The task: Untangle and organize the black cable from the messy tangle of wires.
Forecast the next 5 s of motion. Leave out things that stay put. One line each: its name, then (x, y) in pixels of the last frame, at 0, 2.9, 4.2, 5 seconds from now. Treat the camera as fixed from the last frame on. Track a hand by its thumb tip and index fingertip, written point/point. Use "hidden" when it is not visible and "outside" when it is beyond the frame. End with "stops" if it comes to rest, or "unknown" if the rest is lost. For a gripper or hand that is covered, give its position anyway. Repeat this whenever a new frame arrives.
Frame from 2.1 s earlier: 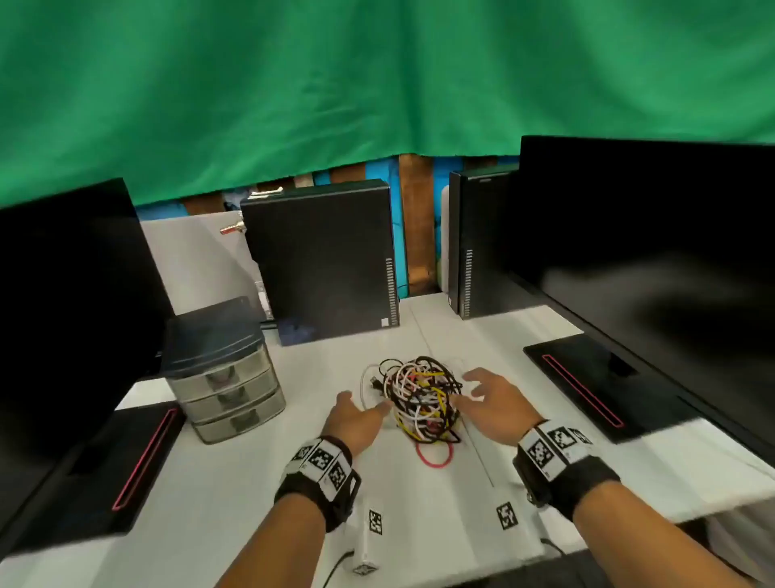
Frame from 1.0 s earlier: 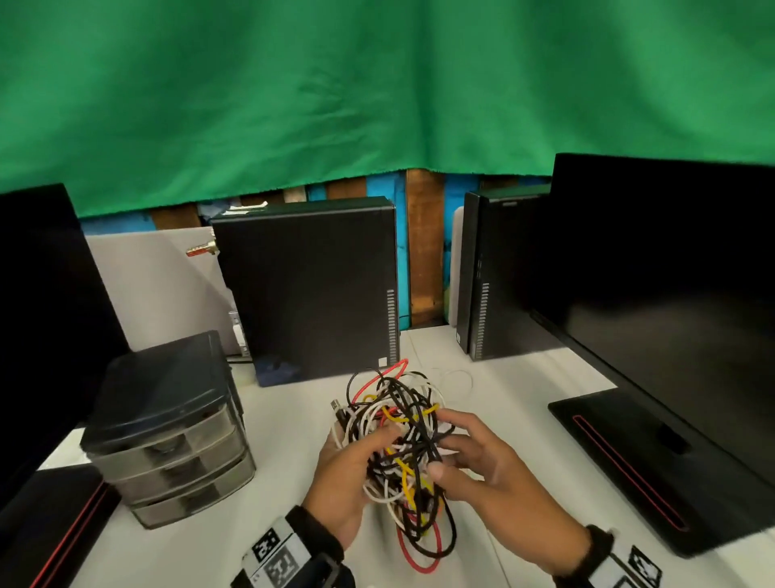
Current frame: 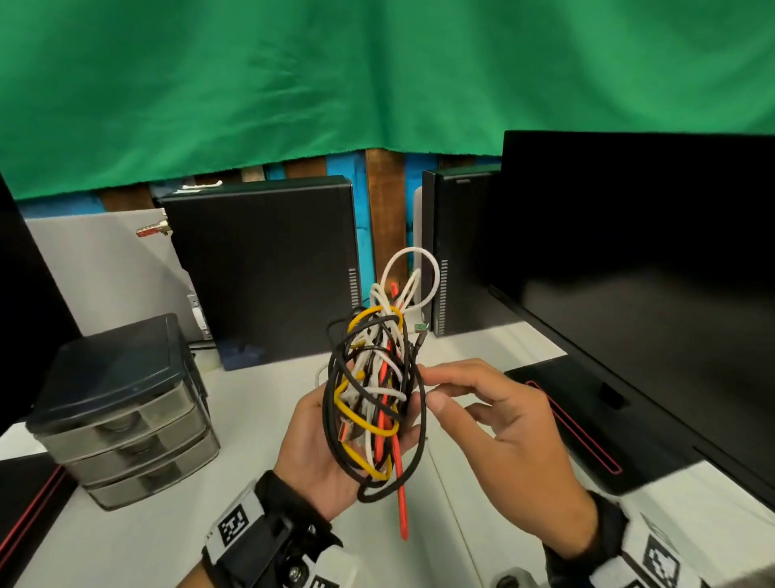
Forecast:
tangled bundle of colored wires: (374, 390) (336, 374) (374, 380) (346, 405)
black cable: (378, 406) (397, 426) (499, 391) (420, 383)
left hand: (359, 406)/(404, 372) (350, 375)/(403, 380) (354, 380)/(388, 376) (347, 380)/(378, 370)
right hand: (432, 402)/(419, 384) (431, 428)/(420, 436) (523, 326)/(532, 310) (436, 398)/(425, 402)

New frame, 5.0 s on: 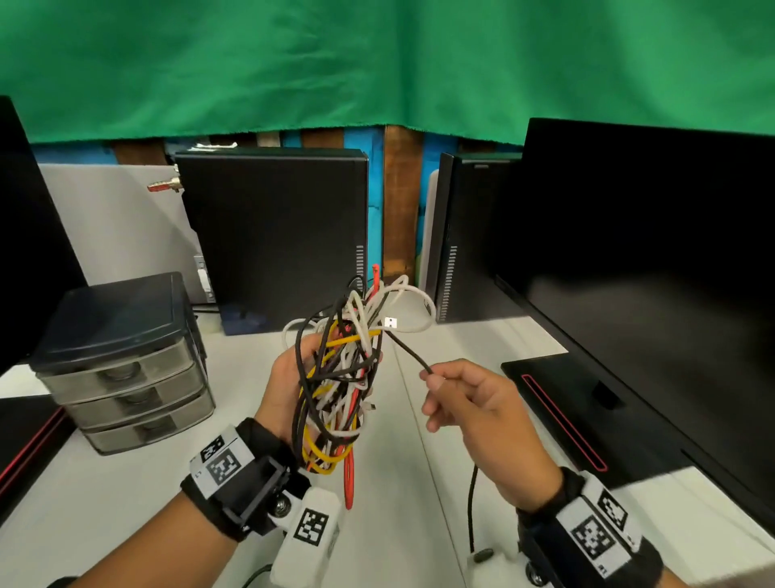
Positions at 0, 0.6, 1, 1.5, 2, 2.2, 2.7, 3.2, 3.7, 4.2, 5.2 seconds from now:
tangled bundle of colored wires: (343, 373) (398, 395) (391, 401) (303, 335) (304, 342) (339, 342) (384, 352) (380, 365) (368, 360) (382, 382) (280, 314)
black cable: (418, 361) (415, 455) (460, 408) (461, 388) (426, 473) (419, 476) (497, 403) (406, 484) (498, 338) (414, 405) (430, 413)
left hand: (347, 348)/(377, 344) (394, 360)/(385, 331) (401, 370)/(369, 330) (299, 307)/(258, 281) (288, 311)/(297, 310) (320, 320)/(346, 317) (359, 329)/(385, 330) (382, 339)/(372, 319) (364, 337)/(354, 317) (380, 355)/(371, 337) (265, 305)/(282, 287)
right hand: (433, 377)/(421, 380) (506, 322)/(491, 340) (465, 343)/(470, 369) (508, 362)/(532, 387) (480, 369)/(521, 315) (396, 419)/(406, 357) (384, 421)/(368, 424) (395, 433)/(398, 349) (576, 309)/(573, 309) (403, 423)/(408, 416) (495, 368)/(508, 341)

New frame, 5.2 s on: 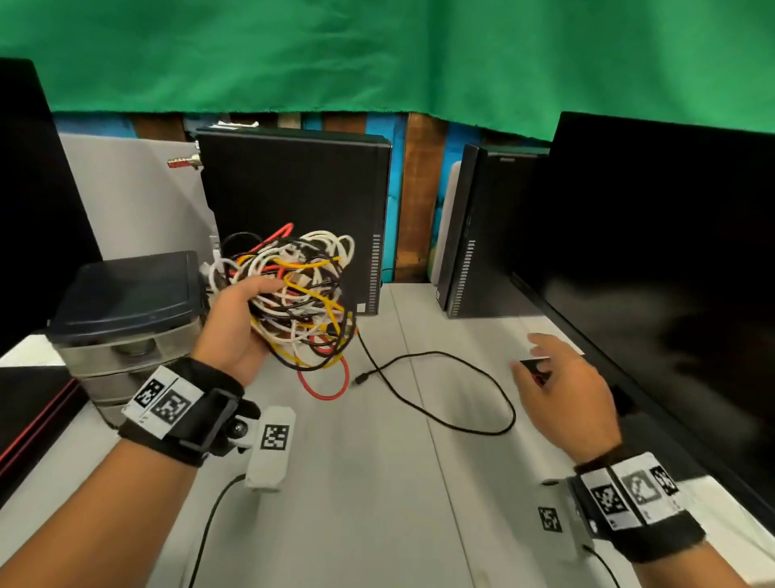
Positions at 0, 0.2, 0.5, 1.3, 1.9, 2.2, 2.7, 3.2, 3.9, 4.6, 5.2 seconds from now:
tangled bundle of colored wires: (298, 298) (348, 318) (363, 335) (389, 380) (411, 363) (408, 378) (349, 338) (270, 319) (406, 351) (272, 295) (392, 345)
black cable: (446, 406) (431, 409) (433, 446) (477, 450) (457, 440) (462, 439) (464, 389) (477, 363) (449, 412) (504, 488) (381, 475)
left hand: (284, 288)/(301, 270) (328, 296)/(357, 278) (346, 298)/(382, 291) (387, 340)/(413, 347) (418, 351)/(402, 311) (413, 359)/(392, 322) (352, 319)/(322, 289) (270, 298)/(236, 288) (410, 341)/(384, 303) (275, 278)/(238, 262) (390, 329)/(368, 306)
right hand: (512, 365)/(527, 338) (452, 376)/(451, 336) (424, 395)/(423, 343) (451, 368)/(444, 395) (452, 376)/(468, 384) (468, 380)/(466, 380) (529, 330)/(504, 334) (619, 292)/(578, 265) (445, 381)/(466, 406) (599, 302)/(596, 288) (437, 404)/(437, 355)

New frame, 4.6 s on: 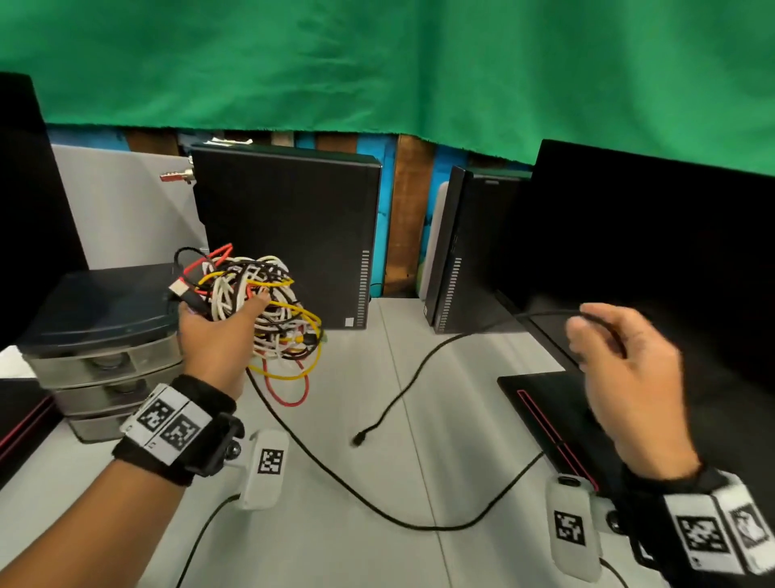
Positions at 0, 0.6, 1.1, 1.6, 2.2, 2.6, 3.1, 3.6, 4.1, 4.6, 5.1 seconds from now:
tangled bundle of colored wires: (260, 309) (378, 360) (420, 383) (411, 391) (382, 395) (399, 420) (401, 418) (362, 388) (381, 411) (256, 341) (378, 395)
black cable: (484, 503) (364, 490) (372, 488) (467, 354) (498, 430) (461, 440) (451, 402) (507, 314) (459, 353) (492, 294) (458, 370)
left hand: (264, 292)/(227, 276) (376, 345)/(355, 321) (418, 359)/(416, 331) (400, 379)/(378, 337) (385, 370)/(382, 330) (418, 407)/(421, 366) (422, 411)/(423, 381) (373, 369)/(377, 346) (398, 396)/(404, 380) (259, 308)/(252, 296) (407, 393)/(404, 363)
right hand: (574, 322)/(572, 308) (420, 419)/(422, 371) (441, 371)/(425, 361) (476, 368)/(469, 366) (570, 337)/(570, 320) (443, 387)/(442, 392) (454, 379)/(451, 359) (599, 320)/(585, 332) (469, 363)/(465, 382) (604, 328)/(598, 323) (446, 375)/(439, 344)

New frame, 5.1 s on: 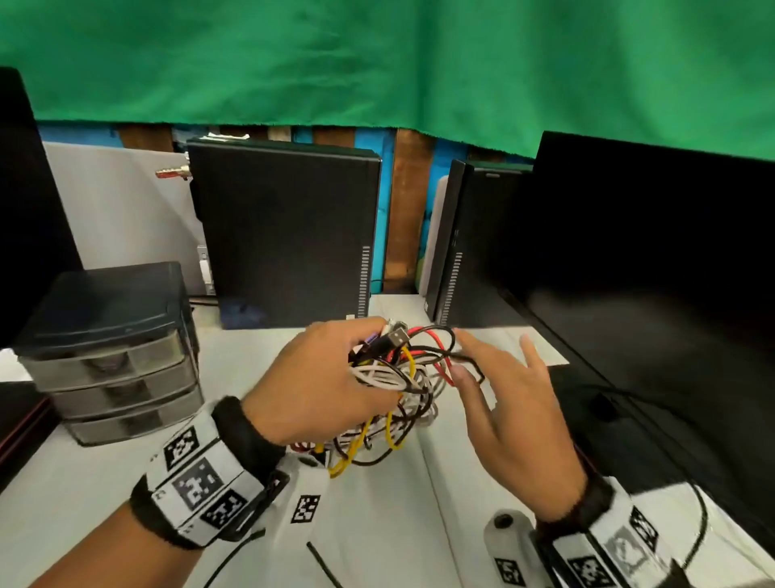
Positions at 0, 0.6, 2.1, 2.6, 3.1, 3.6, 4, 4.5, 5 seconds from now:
tangled bundle of colored wires: (385, 390) (283, 333) (349, 310) (359, 351) (394, 388) (392, 388) (357, 375) (358, 373) (366, 381)
black cable: (466, 364) (505, 437) (412, 446) (403, 466) (423, 450) (469, 391) (450, 395) (417, 398) (484, 410)
left hand: (415, 388)/(411, 358) (277, 307)/(272, 289) (328, 321)/(354, 277) (333, 339)/(370, 318) (372, 369)/(409, 354) (367, 368)/(405, 351) (343, 347)/(381, 333) (341, 345)/(377, 336) (354, 351)/(383, 359)
right hand: (453, 369)/(444, 338) (575, 327)/(602, 296) (408, 433)/(402, 446) (446, 387)/(442, 395) (409, 438)/(396, 445) (484, 374)/(492, 386) (458, 386)/(466, 368) (436, 397)/(434, 414) (368, 457)/(356, 424)

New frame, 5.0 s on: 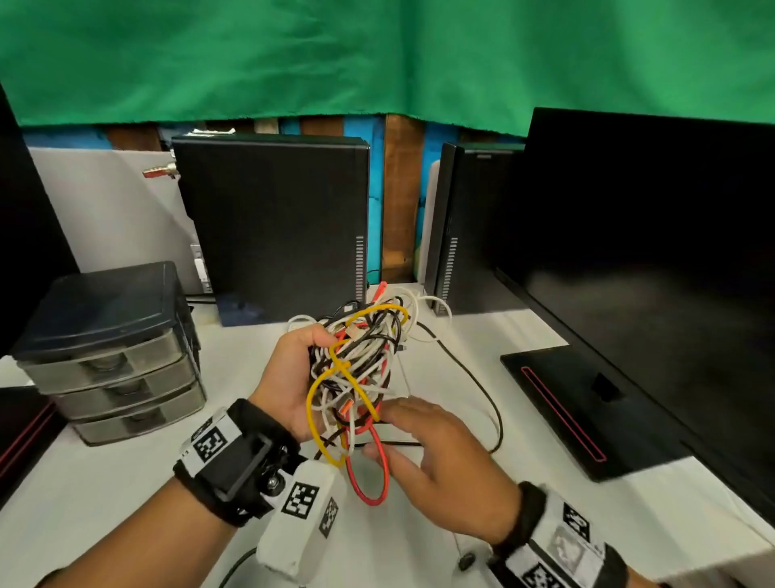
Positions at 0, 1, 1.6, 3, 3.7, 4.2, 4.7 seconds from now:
tangled bundle of colored wires: (358, 370) (363, 367) (377, 374) (335, 338) (352, 347) (341, 338) (380, 366)
black cable: (478, 394) (505, 384) (483, 366) (457, 383) (408, 408) (446, 400) (457, 409)
left hand: (347, 341)/(373, 348) (346, 337)/(384, 335) (357, 344)/(395, 342) (314, 312)/(352, 290) (330, 322)/(375, 305) (315, 300)/(352, 284) (351, 335)/(398, 317)
right hand: (363, 445)/(352, 413) (385, 410)/(385, 377) (392, 408)/(386, 414) (489, 383)/(499, 404) (396, 419)/(397, 435) (484, 370)/(488, 335) (483, 344)/(485, 328)

